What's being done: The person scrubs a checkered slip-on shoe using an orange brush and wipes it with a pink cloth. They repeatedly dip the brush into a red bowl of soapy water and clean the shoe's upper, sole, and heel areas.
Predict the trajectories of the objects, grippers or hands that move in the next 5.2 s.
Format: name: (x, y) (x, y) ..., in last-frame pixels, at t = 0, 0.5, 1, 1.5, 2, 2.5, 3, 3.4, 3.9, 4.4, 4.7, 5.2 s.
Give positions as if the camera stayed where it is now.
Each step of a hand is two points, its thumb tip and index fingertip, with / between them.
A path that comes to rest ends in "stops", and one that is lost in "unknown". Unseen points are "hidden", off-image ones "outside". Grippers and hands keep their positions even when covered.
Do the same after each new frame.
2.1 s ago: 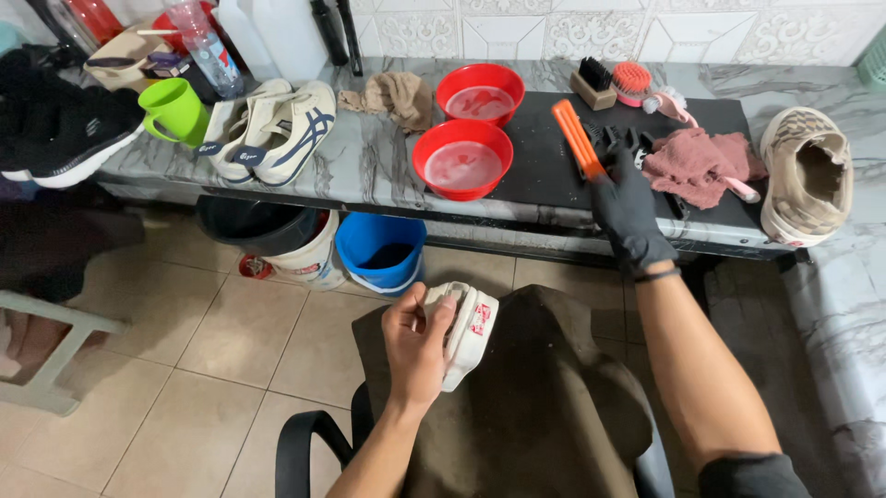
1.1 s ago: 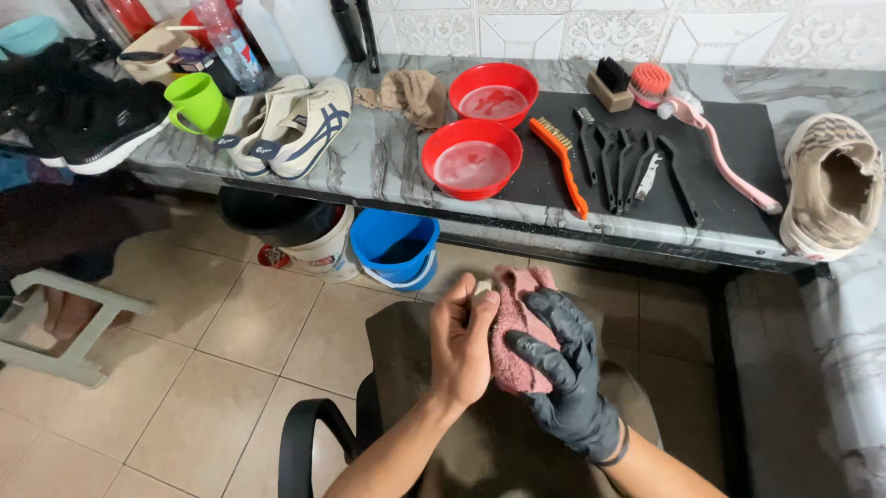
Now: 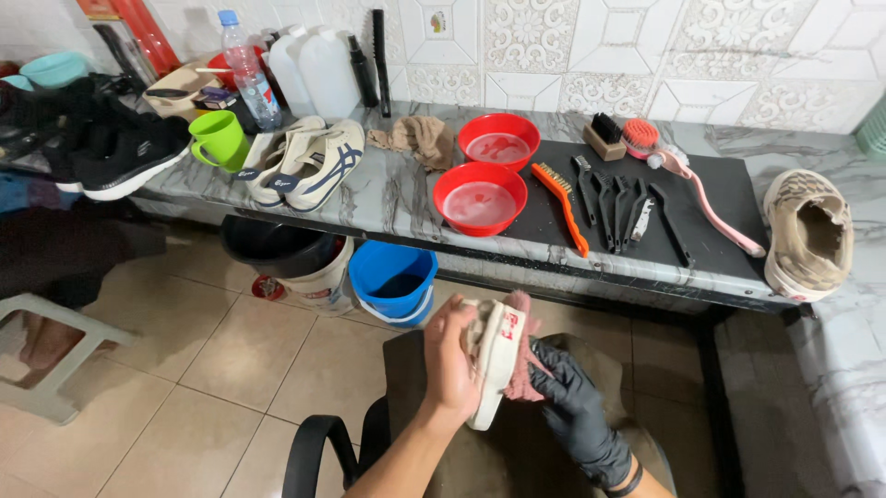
checkered slip-on shoe: (493, 357) (500, 350) (606, 389) (750, 221) (753, 211) stops
checkered slip-on shoe: (807, 232) (807, 232) (807, 232) (807, 232) (807, 225) (862, 252) (868, 260) (835, 223) (478, 338) (497, 337) (491, 317) (455, 322)
long orange brush: (563, 205) (563, 205) (563, 205) (563, 205) (563, 205) (563, 205) (563, 205) (563, 205) (563, 205) (563, 205) (563, 205) (605, 171)
pink cloth: (523, 357) (694, 191) (659, 209) stops
left hand: (477, 317)/(474, 331) (470, 300)/(469, 294) (612, 390)/(593, 401) (652, 334)/(669, 282) (358, 427)/(336, 430) (353, 391)/(354, 391) (389, 364)/(392, 366) (417, 349)/(420, 343) (567, 359)/(534, 346) (485, 312)/(461, 345) (485, 297)/(471, 329) (447, 295)/(449, 306)
right hand: (537, 385)/(528, 364) (706, 228)/(733, 197) (616, 449)/(636, 350) (741, 306)/(799, 243) (764, 264)/(817, 236) (874, 345)/outside (860, 332)/outside (814, 309)/(875, 277) (577, 394)/(553, 324) (633, 255)/(640, 217) (580, 235)/(597, 215) (615, 191)/(633, 192)

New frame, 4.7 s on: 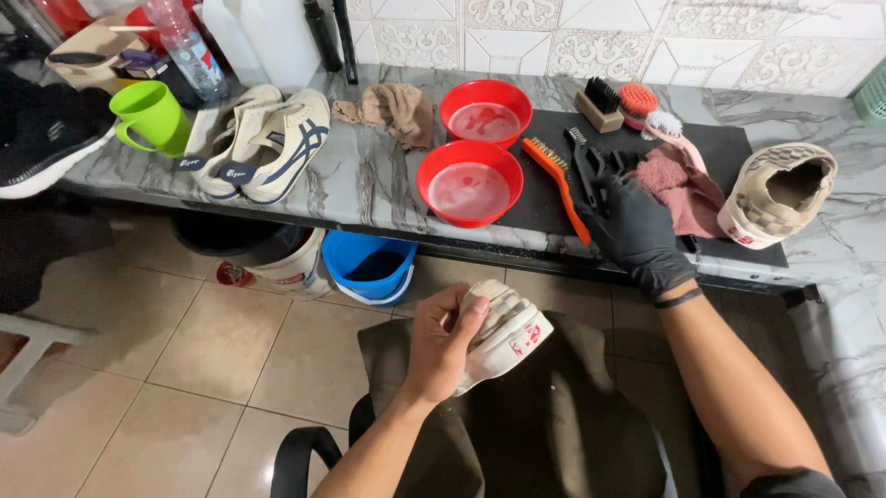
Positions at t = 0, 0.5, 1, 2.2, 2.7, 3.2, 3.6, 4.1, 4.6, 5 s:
checkered slip-on shoe: (501, 332) (448, 314) (405, 313) (476, 414) (474, 414) (486, 437) (476, 432) (477, 431) (476, 414) (467, 401)
long orange brush: (561, 184) (612, 151) (515, 126) (598, 247) (560, 295) (575, 254) (527, 305) (537, 236) (548, 244) (534, 303)
left hand: (488, 303)/(475, 339) (441, 294)/(443, 305) (418, 301)/(427, 305) (452, 321)/(462, 324) (477, 336)/(477, 328) (475, 307)/(470, 288) (472, 296)/(470, 298) (479, 299)/(469, 298) (460, 294)/(448, 296) (450, 285)/(440, 284)
right hand: (577, 215)/(594, 193) (613, 166)/(631, 166) (516, 129)/(539, 115) (571, 228)/(600, 249) (525, 280)/(556, 285) (527, 257)/(564, 257) (480, 326)/(525, 313) (470, 313)/(516, 299) (483, 293)/(532, 274) (491, 327)/(530, 313)

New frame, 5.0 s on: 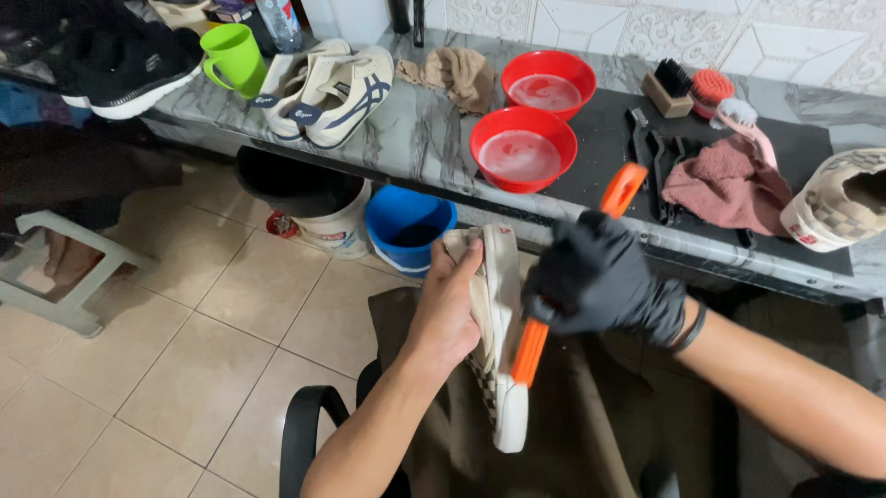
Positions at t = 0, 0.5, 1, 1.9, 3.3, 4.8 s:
checkered slip-on shoe: (496, 336) (466, 320) (470, 311) (502, 291) (471, 293) (456, 287)
long orange brush: (570, 274) (664, 200) (620, 167) (620, 167) (620, 167) (599, 151)
pink cloth: (725, 187) (725, 187) (714, 175) (530, 292) (755, 148) (758, 167)
left hand: (490, 243)/(480, 243) (444, 241)/(437, 237) (452, 249)/(437, 237) (480, 250)/(473, 238) (451, 258)/(451, 259) (450, 245)/(439, 264)
right hand: (524, 290)/(565, 283) (638, 188)/(656, 200) (713, 155)/(722, 139) (523, 332)/(529, 304) (685, 146)/(711, 141) (597, 175)/(602, 156)

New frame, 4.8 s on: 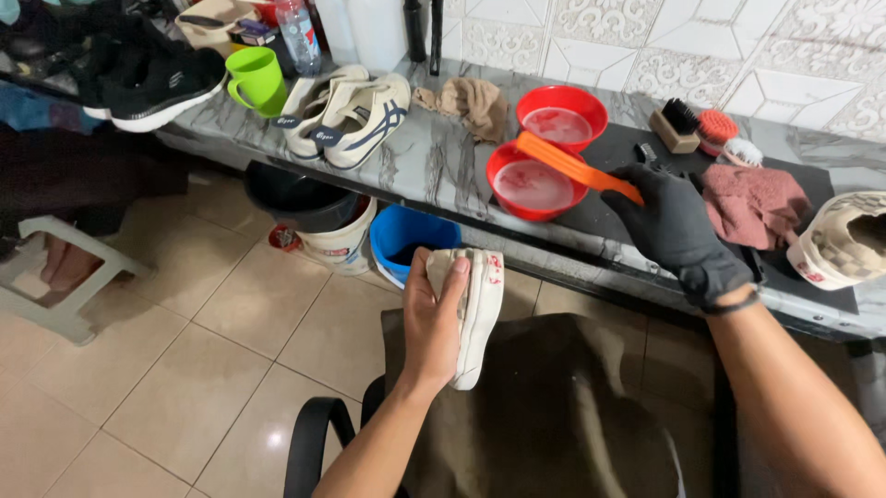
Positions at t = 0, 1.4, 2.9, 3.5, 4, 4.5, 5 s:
checkered slip-on shoe: (472, 313) (508, 348) (505, 364) (507, 358) (510, 348) (527, 364) (569, 364)
long orange brush: (609, 184) (665, 260) (616, 325) (612, 284) (577, 312) (587, 341) (620, 336)
left hand: (468, 270)/(455, 289) (553, 333)/(526, 348) (485, 323)/(470, 327) (479, 312)/(468, 311) (493, 312)/(482, 321) (517, 383)/(493, 374) (564, 463)/(555, 439)
right hand: (607, 207)/(612, 188) (623, 274)/(644, 282) (605, 283)/(623, 324) (605, 259)/(615, 308) (600, 272)/(604, 326) (604, 321)/(557, 343) (597, 361)/(579, 340)

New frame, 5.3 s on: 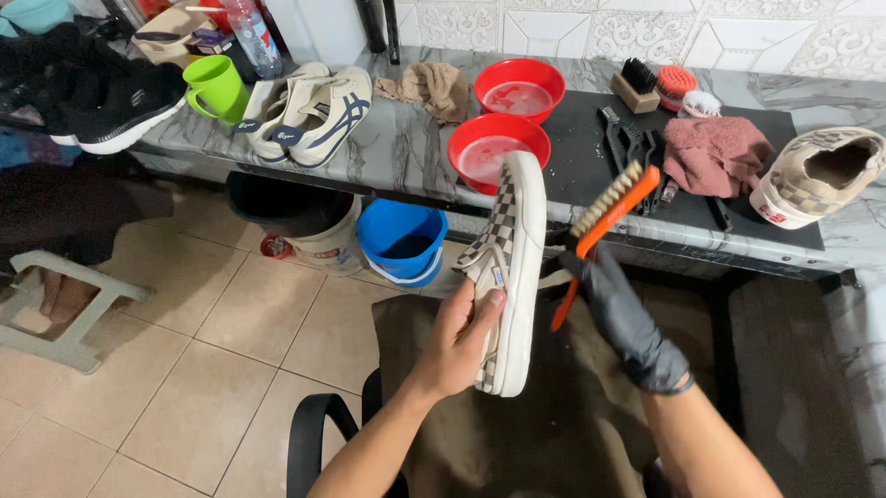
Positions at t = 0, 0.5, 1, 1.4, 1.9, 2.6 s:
checkered slip-on shoe: (508, 274) (451, 265) (449, 263) (482, 269) (498, 276) (486, 270)
long orange brush: (588, 242) (556, 153) (578, 151) (620, 160) (584, 166) (555, 250)
left hand: (496, 306)/(510, 293) (453, 285)/(466, 285) (446, 276)/(460, 263) (478, 294)/(490, 269) (486, 297)/(503, 278) (475, 285)/(495, 268)
right hand: (562, 265)/(564, 235) (550, 170)/(548, 157) (583, 139)/(572, 125) (598, 132)/(620, 167) (534, 170)/(578, 186) (530, 201)/(564, 208)

